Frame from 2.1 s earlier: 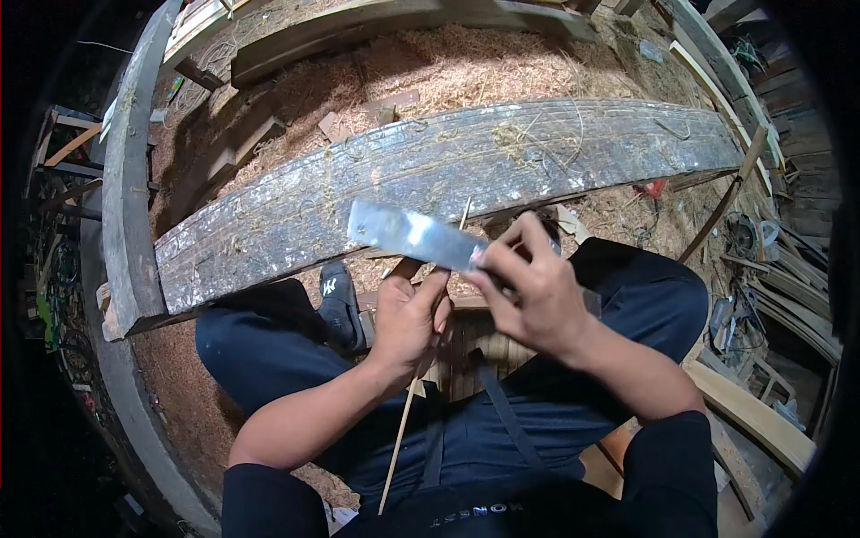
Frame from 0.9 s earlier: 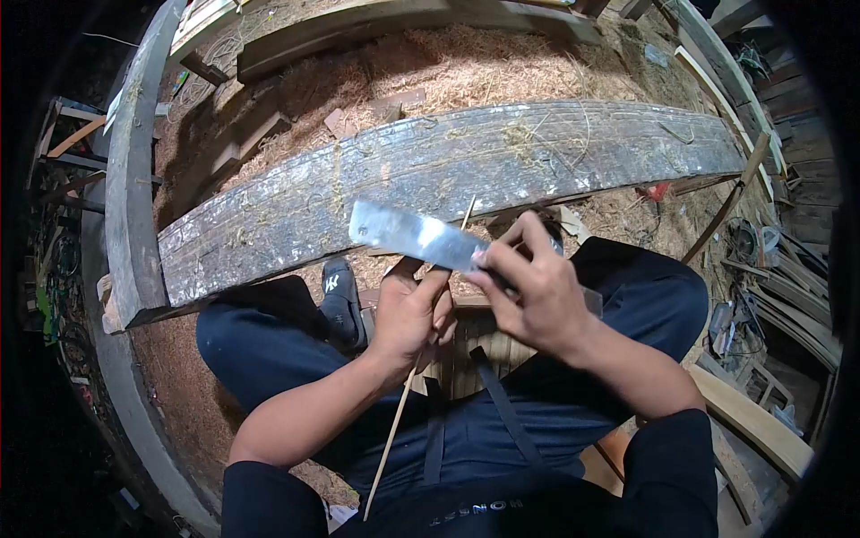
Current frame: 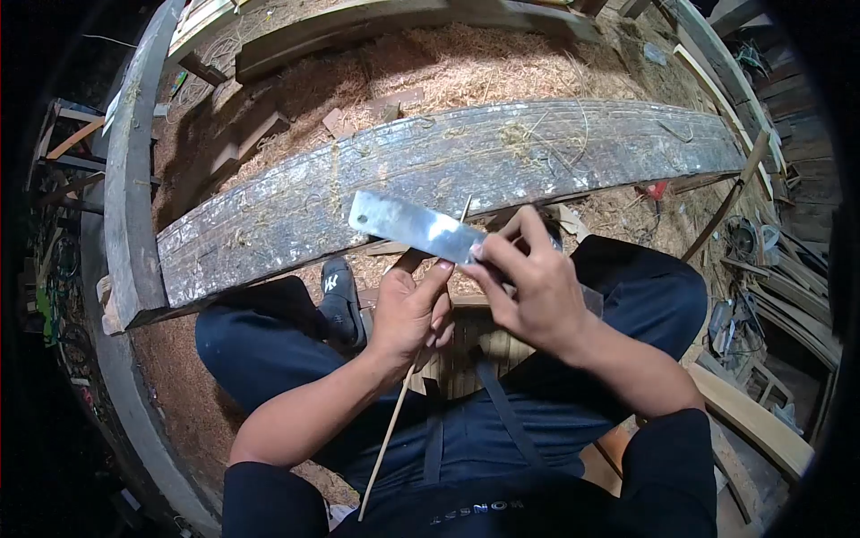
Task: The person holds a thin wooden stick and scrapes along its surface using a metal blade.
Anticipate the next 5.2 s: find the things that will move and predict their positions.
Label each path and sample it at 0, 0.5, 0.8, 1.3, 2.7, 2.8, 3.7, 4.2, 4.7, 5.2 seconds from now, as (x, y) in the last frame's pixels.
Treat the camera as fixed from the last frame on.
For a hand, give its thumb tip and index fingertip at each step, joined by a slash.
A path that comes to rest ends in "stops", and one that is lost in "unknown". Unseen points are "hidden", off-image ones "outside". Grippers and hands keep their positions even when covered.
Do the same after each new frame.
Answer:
thin wooden stick: (413, 360) (413, 360) (410, 362) (411, 361) (409, 359) (408, 357) (409, 358) (409, 359) (408, 360) (401, 346)
metal blade with dark handle: (464, 245) (454, 239) (466, 215) (462, 212) (461, 216) (449, 243) (451, 233) (450, 238) (455, 221) (517, 178)
left hand: (445, 253)/(455, 251) (442, 251)/(451, 253) (442, 250)/(452, 251) (444, 251)/(457, 266) (436, 254)/(454, 271) (438, 249)/(457, 266) (436, 248)/(448, 271) (435, 249)/(452, 267) (434, 252)/(454, 271) (429, 246)/(453, 253)
right hand: (478, 260)/(493, 242) (465, 257)/(481, 240) (470, 245)/(485, 232) (468, 246)/(485, 233) (465, 250)/(480, 238) (465, 254)/(478, 242) (458, 255)/(475, 242) (468, 245)/(483, 236) (465, 248)/(479, 235) (522, 173)/(518, 193)

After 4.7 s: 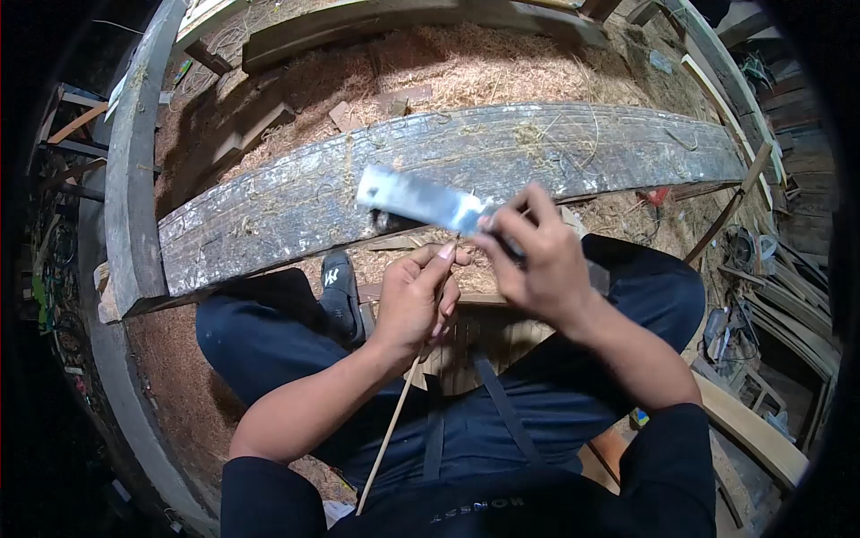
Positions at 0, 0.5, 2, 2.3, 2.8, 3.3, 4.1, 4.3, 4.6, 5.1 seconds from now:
thin wooden stick: (418, 354) (413, 339) (429, 294) (418, 320) (423, 323) (420, 323) (418, 328) stops
metal blade with dark handle: (472, 217) (534, 177) (561, 123) (516, 170) (450, 240) (445, 234) (444, 234) (448, 225) (442, 242) (443, 241)
left hand: (448, 247)/(466, 266) (445, 240)/(467, 248) (455, 240)/(474, 224) (440, 247)/(461, 233) (441, 259)/(451, 272) (437, 257)/(445, 272) (437, 255)/(454, 269) (438, 255)/(450, 267) (437, 258)/(455, 268) (434, 257)/(450, 277)
right hand: (480, 243)/(494, 232) (540, 172)/(534, 191) (546, 113)/(519, 124) (493, 183)/(484, 173) (459, 261)/(477, 246) (452, 262)/(470, 245) (456, 248)/(478, 235) (456, 245)/(478, 233) (450, 252)/(475, 238) (452, 254)/(472, 240)

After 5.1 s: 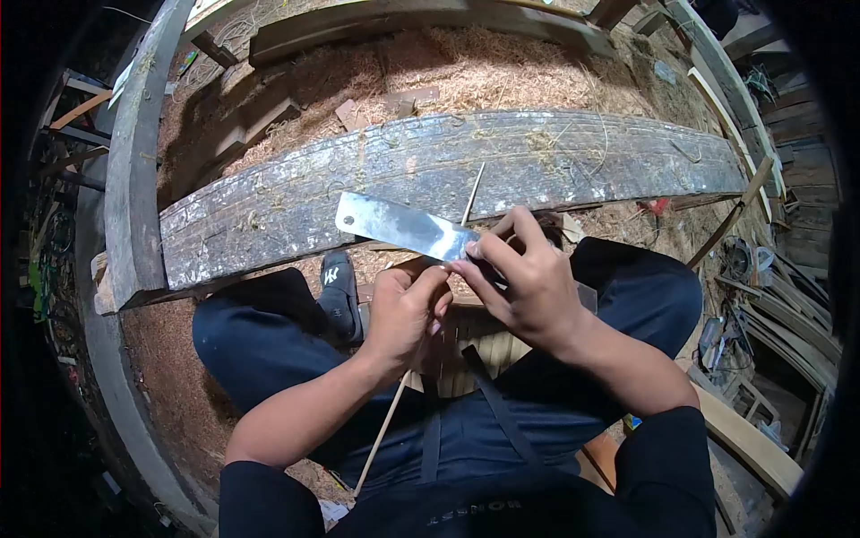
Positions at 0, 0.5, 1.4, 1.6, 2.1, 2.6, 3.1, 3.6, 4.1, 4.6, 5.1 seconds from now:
metal blade with dark handle: (457, 243) (455, 242) (452, 240) (462, 226) (459, 243) (455, 241) (456, 234) (473, 223) (481, 212) (487, 205) (472, 210)
right hand: (466, 257)/(485, 244) (463, 262)/(483, 250) (465, 254)/(487, 241) (463, 255)/(485, 241) (468, 253)/(490, 241) (467, 258)/(487, 244) (463, 258)/(483, 245) (476, 245)/(496, 236) (478, 242)/(499, 230) (478, 236)/(498, 229) (462, 246)/(487, 234)

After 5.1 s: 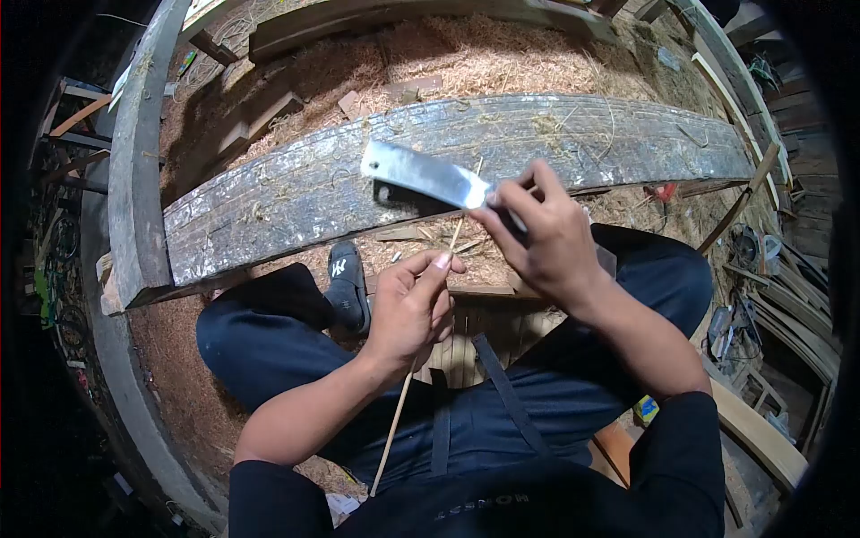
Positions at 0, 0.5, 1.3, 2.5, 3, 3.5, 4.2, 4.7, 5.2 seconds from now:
thin wooden stick: (425, 330) (424, 331) (422, 335) (421, 332) (422, 331) (420, 332) (419, 337) (420, 339) (436, 305)
metal blade with dark handle: (480, 194) (489, 186) (481, 197) (456, 244) (463, 240) (457, 249) (461, 230) (476, 212) (581, 145)
left hand: (443, 253)/(459, 272) (442, 257)/(458, 273) (442, 256)/(458, 275) (438, 249)/(445, 292) (439, 252)/(449, 278) (433, 249)/(448, 280) (435, 253)/(445, 284) (437, 255)/(445, 286) (454, 262)/(464, 288)
right hand: (471, 231)/(495, 217) (480, 217)/(502, 208) (476, 228)/(494, 215) (465, 259)/(483, 244) (471, 256)/(488, 238) (465, 266)/(485, 252) (468, 246)/(491, 232) (479, 227)/(499, 213) (553, 125)/(540, 157)

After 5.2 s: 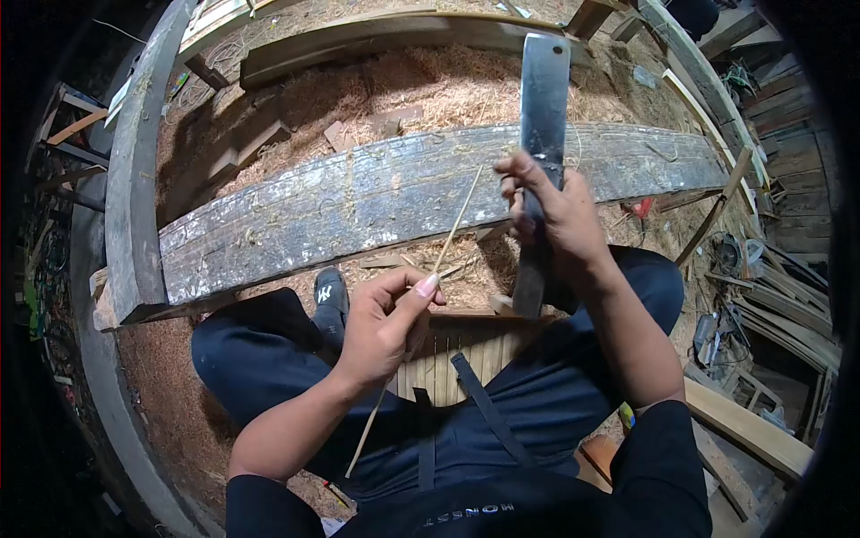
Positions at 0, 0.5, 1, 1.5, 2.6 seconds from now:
thin wooden stick: (414, 320) (424, 307) (428, 321) (427, 339) (425, 345)
metal blade with dark handle: (542, 171) (536, 168) (522, 177) hidden (473, 237)
left hand: (429, 281)/(439, 305) (444, 271)/(450, 290) (462, 247)/(475, 251) (458, 246)/(472, 240) (457, 247)/(465, 266)
right hand: (515, 155)/(505, 184) (495, 172)/(496, 183) (482, 198)/(481, 210) (510, 201)/(506, 177) (483, 249)/(500, 241)

